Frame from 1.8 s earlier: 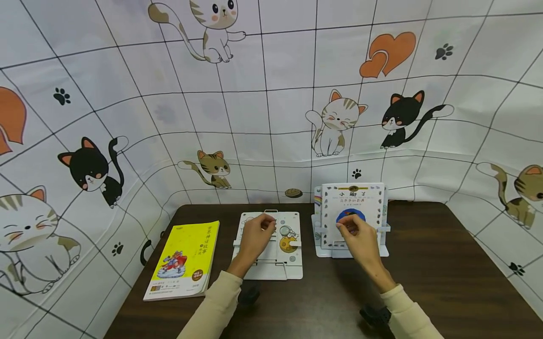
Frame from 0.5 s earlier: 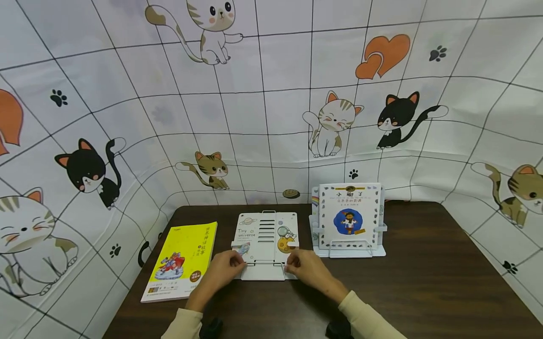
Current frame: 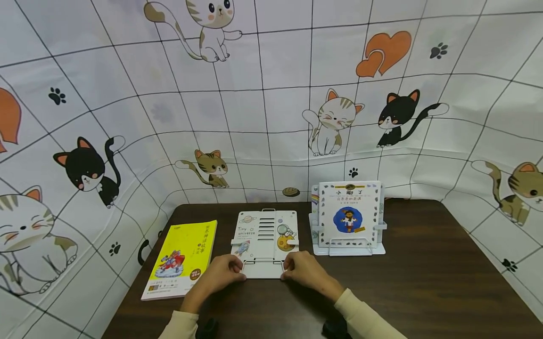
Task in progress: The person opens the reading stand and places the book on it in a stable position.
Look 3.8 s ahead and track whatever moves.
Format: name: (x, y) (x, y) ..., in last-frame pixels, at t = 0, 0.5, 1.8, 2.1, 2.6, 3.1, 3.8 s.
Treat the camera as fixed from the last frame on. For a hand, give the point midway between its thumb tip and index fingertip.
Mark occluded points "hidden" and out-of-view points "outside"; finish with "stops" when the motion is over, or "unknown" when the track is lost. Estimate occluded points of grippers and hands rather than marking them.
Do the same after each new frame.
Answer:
left hand: (242, 272) (241, 272) (233, 255) (229, 237) (234, 233) (233, 232) (231, 225)
right hand: (279, 273) (280, 274) (292, 244) (291, 239) (290, 236) stops

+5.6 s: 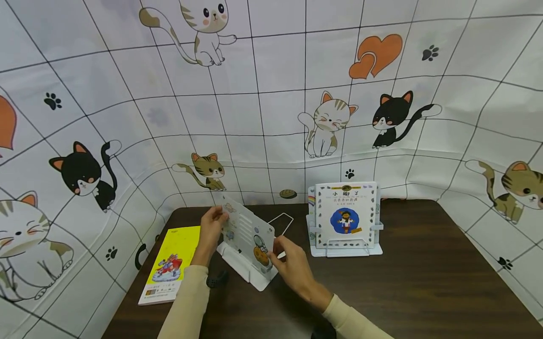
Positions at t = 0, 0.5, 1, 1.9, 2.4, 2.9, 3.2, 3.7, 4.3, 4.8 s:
white folding reading stand with space cartoons: (247, 240) (243, 241) (240, 239) (239, 236) (239, 235) (238, 235) (240, 233) (242, 231) (250, 227) (256, 221)
left hand: (224, 209) (232, 201) (239, 196) (230, 229) (233, 235) (230, 239) (230, 242) (223, 243) (216, 223) (221, 210)
right hand: (267, 251) (246, 257) (234, 256) (231, 252) (247, 217) (252, 186) (249, 187) (256, 187) (272, 188) (280, 192)

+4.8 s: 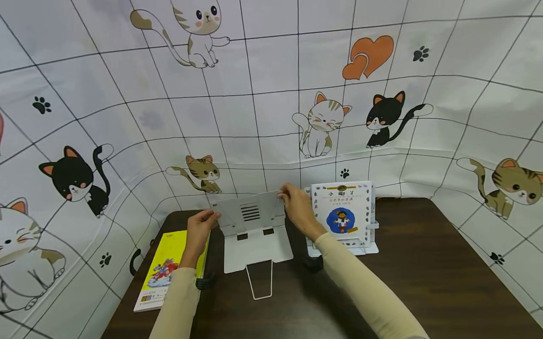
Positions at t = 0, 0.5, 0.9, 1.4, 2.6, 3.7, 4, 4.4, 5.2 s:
right hand: (276, 193) (280, 194) (280, 193) (253, 275) (251, 268) (264, 239) (265, 239) (265, 239) (286, 213)

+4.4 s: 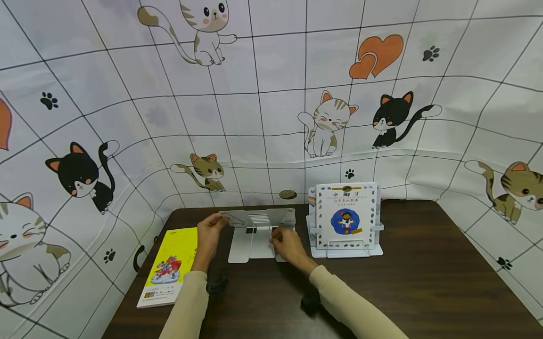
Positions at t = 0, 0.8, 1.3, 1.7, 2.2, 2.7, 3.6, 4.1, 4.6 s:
white folding reading stand with space cartoons: (260, 228) (260, 229) (260, 229) (260, 230) (259, 231) (260, 234) (262, 239) stops
left hand: (226, 215) (219, 214) (221, 214) (220, 222) (227, 235) (253, 248) (257, 235) (248, 204) (252, 197)
right hand: (268, 239) (290, 213) (287, 209) (286, 203) (281, 191) (271, 185) (268, 187) (280, 218) (271, 254)

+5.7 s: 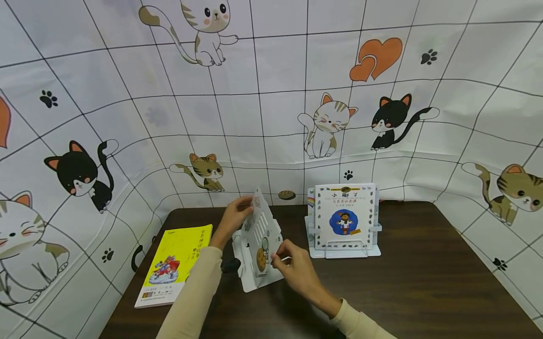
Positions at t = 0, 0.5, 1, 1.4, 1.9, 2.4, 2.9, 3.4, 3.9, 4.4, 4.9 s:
white folding reading stand with space cartoons: (260, 239) (261, 237) (263, 229) (265, 224) stops
left hand: (250, 202) (240, 204) (234, 211) (234, 212) (234, 212) (221, 215) (194, 227) (164, 248) (159, 257) (162, 256) (162, 252)
right hand: (271, 256) (284, 242) (293, 218) (293, 209) (293, 208) (289, 219) (247, 254) (220, 260) (203, 269) (206, 267) (209, 264)

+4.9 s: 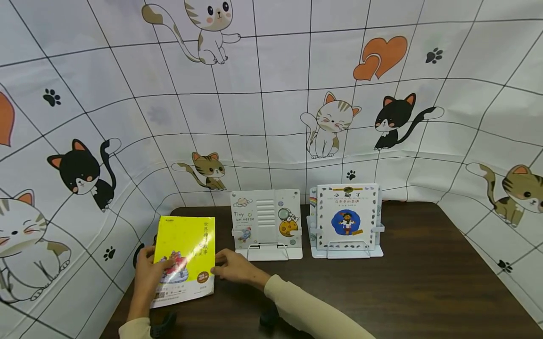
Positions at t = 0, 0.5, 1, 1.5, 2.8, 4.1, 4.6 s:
yellow book: (184, 259) (187, 253) (192, 247) (201, 233) (243, 202) (261, 195) (262, 201)
left hand: (163, 251) (165, 246) (169, 241) (173, 233) (218, 211) (238, 202) (239, 207)
right hand: (210, 263) (213, 261) (218, 256) (229, 239) (273, 215) (287, 208) (288, 214)

